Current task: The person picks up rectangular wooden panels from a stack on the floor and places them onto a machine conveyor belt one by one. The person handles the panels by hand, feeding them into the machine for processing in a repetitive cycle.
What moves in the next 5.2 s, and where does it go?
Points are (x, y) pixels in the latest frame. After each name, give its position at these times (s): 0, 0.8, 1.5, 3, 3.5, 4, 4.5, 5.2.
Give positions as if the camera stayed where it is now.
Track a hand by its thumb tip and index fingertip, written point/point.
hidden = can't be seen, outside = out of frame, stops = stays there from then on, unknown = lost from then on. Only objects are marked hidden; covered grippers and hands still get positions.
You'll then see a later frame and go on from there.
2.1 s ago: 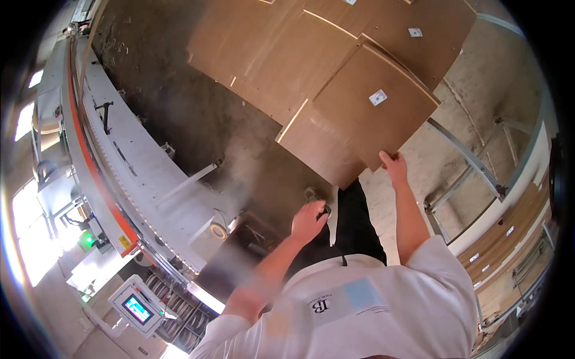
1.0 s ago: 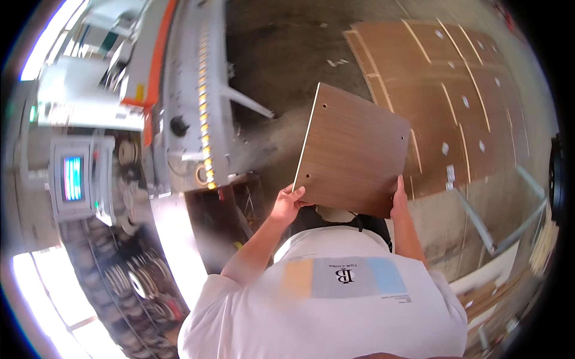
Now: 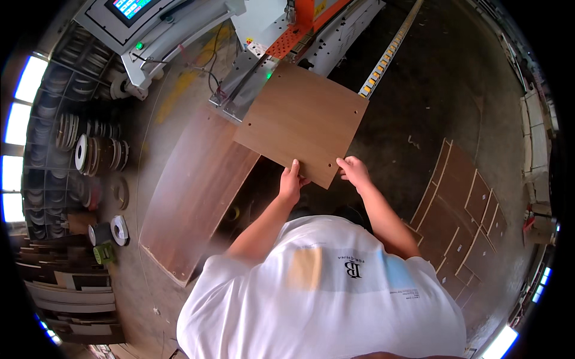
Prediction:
square brown wooden panel: (301, 123) (306, 83) outside stops
air blow gun with hose: (190, 66) (190, 66) (185, 65) (423, 238) (442, 165) (445, 244) (481, 216) (455, 239)
left hand: (296, 161)/(301, 163) (291, 117)/(299, 121) (191, 78)/(182, 83) (397, 222)/(399, 215) (418, 165)/(415, 159) (430, 235)/(431, 231) (469, 212)/(469, 208) (443, 233)/(443, 230)
right hand: (337, 159)/(340, 166) (340, 115)/(333, 117) (384, 147)/(380, 147) (351, 292)/(347, 289) (375, 287)/(371, 283) (382, 285)/(378, 284) (351, 279)/(347, 278) (365, 278)/(360, 277)

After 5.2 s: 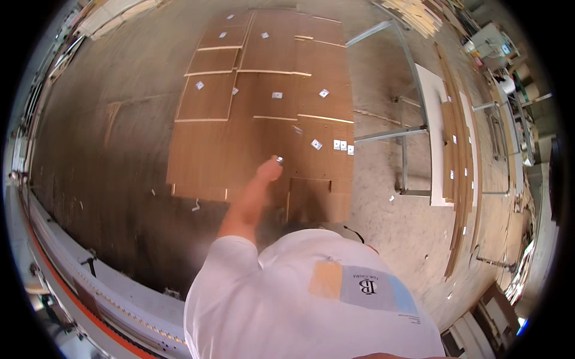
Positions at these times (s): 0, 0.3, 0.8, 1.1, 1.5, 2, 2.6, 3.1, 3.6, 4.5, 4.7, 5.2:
small brown wooden panel: (310, 200) (310, 200) (310, 200) (310, 200) (310, 200) (310, 200) (310, 200) (310, 200) (310, 200) (311, 205) (310, 208) (310, 220)
air blow gun with hose: (279, 160) (209, 187) (276, 269) (264, 316) outside outside outside hidden hidden hidden hidden hidden
left hand: (278, 166)/(273, 162) (224, 191)/(222, 193) (276, 266)/(275, 265) (264, 302)/(261, 304) (315, 347)/(306, 345) outside outside (275, 328)/(271, 324) (290, 303)/(288, 301) (294, 296)/(294, 295) (295, 301)/(294, 300) (282, 288)/(280, 285)
right hand: (361, 248)/(360, 247) (365, 239)/(364, 238) (352, 220)/(351, 220) (346, 227)/(346, 229) (286, 239)/(288, 244) (286, 306)/(287, 302) (311, 271)/(311, 266) (316, 259)/(317, 258) (321, 196)/(326, 191) (326, 230)/(328, 234) (327, 233)/(325, 238) (340, 233)/(339, 231)

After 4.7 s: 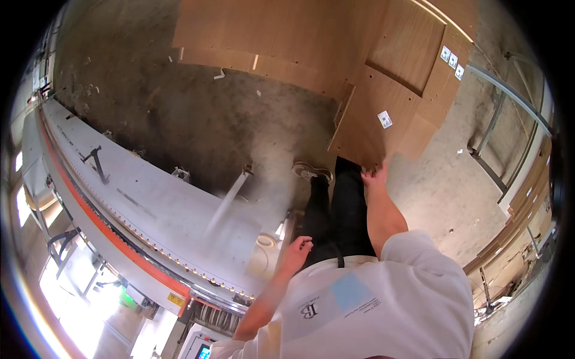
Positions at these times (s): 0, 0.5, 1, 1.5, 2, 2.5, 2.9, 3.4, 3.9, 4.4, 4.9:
small brown wooden panel: (376, 118) (382, 158) (188, 277) (212, 302) (213, 300) (193, 277) (167, 284) hidden hidden hidden hidden
bunch of three narrow wooden strips: (448, 72) (448, 72) (448, 72) (448, 72) (448, 72) (448, 72) (448, 72) (448, 72) (446, 86) (433, 111) (421, 121)
left hand: (310, 244)/(310, 240) (299, 229)/(299, 221) (216, 256)/(230, 248) (241, 289)/(245, 281) (236, 285)/(239, 277) (207, 266)/(209, 261) (213, 222)/(209, 214) (328, 211)/(324, 199) (317, 192)/(315, 182) (357, 169)/(353, 160) (392, 166)/(384, 153)
right hand: (383, 160)/(377, 162) (408, 183)/(407, 179) (270, 238)/(265, 221) (244, 229)/(245, 220) (270, 207)/(273, 199) (328, 204)/(333, 194) (395, 173)/(397, 171) (418, 118)/(438, 120) (403, 134)/(427, 132) (376, 180)/(399, 179) (386, 176)/(394, 170)

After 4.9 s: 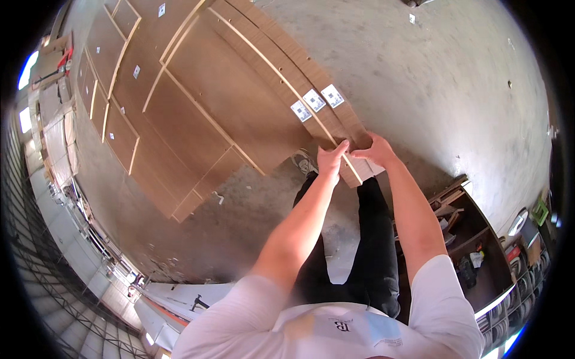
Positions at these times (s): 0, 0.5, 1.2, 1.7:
bunch of three narrow wooden strips: (296, 85) (304, 108) (383, 218) (511, 125)
left hand: (347, 142)/(336, 137) (343, 180)/(335, 168) (324, 149)/(365, 146) (482, 75)/(476, 79)
right hand: (355, 156)/(365, 136) (358, 192)/(362, 177) (416, 298)/(432, 258) (488, 252)/(506, 233)

